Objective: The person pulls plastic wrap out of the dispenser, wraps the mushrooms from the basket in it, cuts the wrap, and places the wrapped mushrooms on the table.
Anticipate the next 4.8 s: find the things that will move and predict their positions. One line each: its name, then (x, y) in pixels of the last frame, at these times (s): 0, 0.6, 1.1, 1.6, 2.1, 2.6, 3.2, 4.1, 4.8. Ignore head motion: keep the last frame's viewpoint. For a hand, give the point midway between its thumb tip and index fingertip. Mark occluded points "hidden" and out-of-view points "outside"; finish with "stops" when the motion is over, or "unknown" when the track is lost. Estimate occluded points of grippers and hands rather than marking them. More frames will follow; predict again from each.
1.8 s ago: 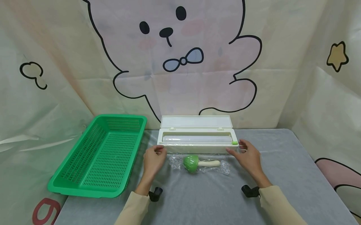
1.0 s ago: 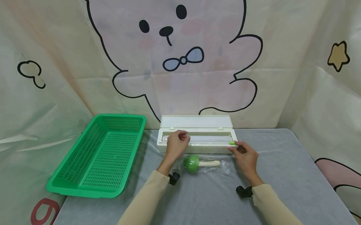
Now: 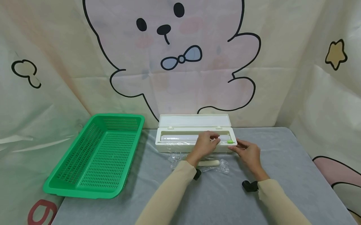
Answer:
small green slide cutter: (230, 142) (230, 142) (230, 142) (229, 141) (227, 142) (221, 142) (220, 142) (213, 142) (202, 141)
left hand: (223, 138) (226, 139) (231, 140) (233, 142) (230, 142) (225, 143) (225, 143) (218, 142) (207, 142)

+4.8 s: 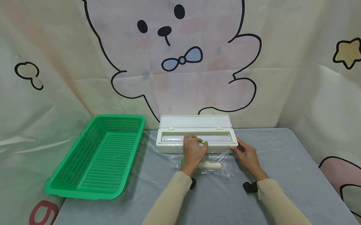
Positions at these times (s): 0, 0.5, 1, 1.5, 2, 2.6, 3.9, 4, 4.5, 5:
small green slide cutter: (203, 142) (197, 142) (193, 142) (176, 142) (173, 143) (173, 143) (172, 143) (172, 143) (166, 143) (159, 143)
left hand: (207, 143) (201, 143) (196, 143) (181, 143) (177, 142) (169, 139) (171, 140) (172, 140) (168, 140) (163, 140)

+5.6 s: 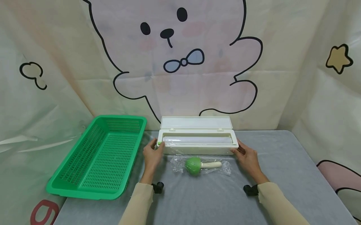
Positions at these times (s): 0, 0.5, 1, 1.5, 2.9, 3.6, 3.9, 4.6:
left hand: (161, 140) (166, 153) (187, 165) (186, 165) (187, 162) (187, 153) (185, 150) (188, 155)
right hand: (238, 144) (237, 144) (238, 144) (240, 148) (218, 164) (214, 163) (213, 161) (209, 162)

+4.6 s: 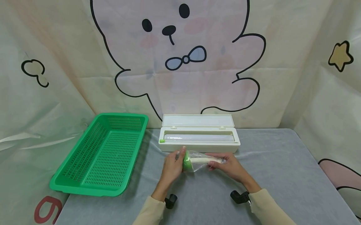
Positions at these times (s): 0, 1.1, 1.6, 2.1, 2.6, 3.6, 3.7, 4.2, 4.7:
green-capped mushroom in plastic wrap: (200, 161) (199, 161) (197, 163) (196, 161) (195, 162) (194, 160) (194, 161) (195, 166) (194, 167)
left hand: (189, 153) (192, 155) (192, 155) (182, 156) (183, 152) (184, 152) (185, 154) (188, 161) (189, 167)
right hand: (211, 160) (210, 157) (208, 160) (211, 154) (217, 156) (214, 157) (214, 158) (213, 169) (212, 171)

